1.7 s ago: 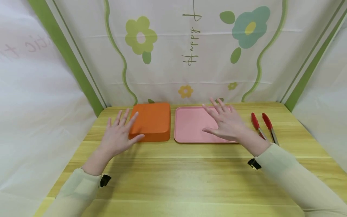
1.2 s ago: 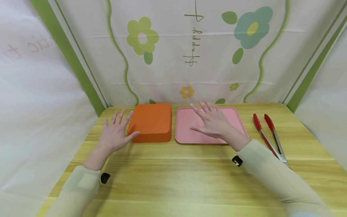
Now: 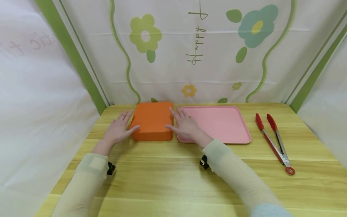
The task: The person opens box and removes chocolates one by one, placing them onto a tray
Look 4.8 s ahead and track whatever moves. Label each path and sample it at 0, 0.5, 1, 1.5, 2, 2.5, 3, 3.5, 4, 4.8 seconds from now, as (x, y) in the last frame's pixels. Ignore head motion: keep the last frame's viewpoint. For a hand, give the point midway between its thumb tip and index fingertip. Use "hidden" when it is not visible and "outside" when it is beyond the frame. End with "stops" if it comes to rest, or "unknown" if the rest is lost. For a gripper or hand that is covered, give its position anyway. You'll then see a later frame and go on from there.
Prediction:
left hand: (135, 118) (137, 119) (139, 123) (139, 124) unknown

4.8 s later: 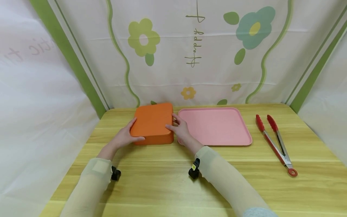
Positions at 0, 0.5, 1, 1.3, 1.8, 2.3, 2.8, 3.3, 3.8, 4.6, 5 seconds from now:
orange box lid: (152, 119) (152, 119) (152, 118) (151, 118) (150, 117) (149, 116) (150, 120) (154, 129) (150, 140) (145, 156) (145, 164)
right hand: (168, 119) (168, 117) (168, 117) (168, 116) (166, 115) (166, 116) (169, 119) (173, 126) (172, 134) (168, 148) (167, 156)

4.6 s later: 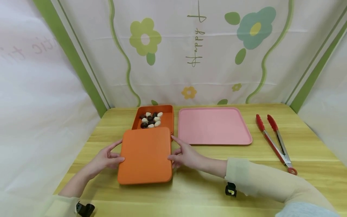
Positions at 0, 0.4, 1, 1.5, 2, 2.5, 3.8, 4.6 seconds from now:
orange box lid: (146, 155) (146, 163) (148, 167) stops
left hand: (121, 151) (122, 156) (128, 159) (129, 160) (128, 160) (129, 160) (134, 125) (137, 126)
right hand: (169, 147) (168, 155) (172, 160) (172, 159) (172, 160) (172, 160) (189, 149) (218, 136)

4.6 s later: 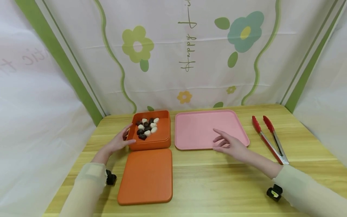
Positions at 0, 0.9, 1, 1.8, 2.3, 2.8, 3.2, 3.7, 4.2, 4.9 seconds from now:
red-tipped metal tongs: (271, 143) (271, 143) (271, 143) (271, 143) (271, 143) (271, 137) (266, 127) (248, 124) (230, 124) (208, 119)
right hand: (214, 140) (252, 135) (256, 135) (274, 139) (271, 140) (274, 137) (266, 127) (247, 126) (225, 126) (200, 121)

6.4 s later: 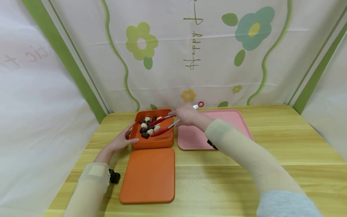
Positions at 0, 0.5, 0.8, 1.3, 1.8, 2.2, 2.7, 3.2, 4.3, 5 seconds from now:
red-tipped metal tongs: (173, 119) (171, 121) (171, 121) (170, 122) (169, 122) (173, 118) (186, 112) (200, 107) (214, 114) (212, 116)
white chocolate piece: (150, 131) (150, 131) (150, 131) (150, 132) (150, 133) (151, 126) (159, 119) (172, 110) (188, 117) (188, 118)
right hand: (171, 122) (168, 124) (168, 125) (165, 126) (166, 126) (169, 121) (181, 115) (195, 109) (209, 116) (208, 117)

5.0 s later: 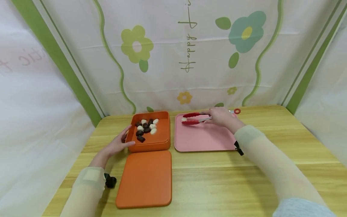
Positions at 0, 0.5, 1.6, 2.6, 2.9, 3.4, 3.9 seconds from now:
red-tipped metal tongs: (208, 117) (209, 114) (187, 116) (163, 128) (163, 130) (162, 130) (164, 127)
right hand: (203, 118) (205, 115) (183, 118) (158, 131) (157, 133) (157, 133) (160, 130)

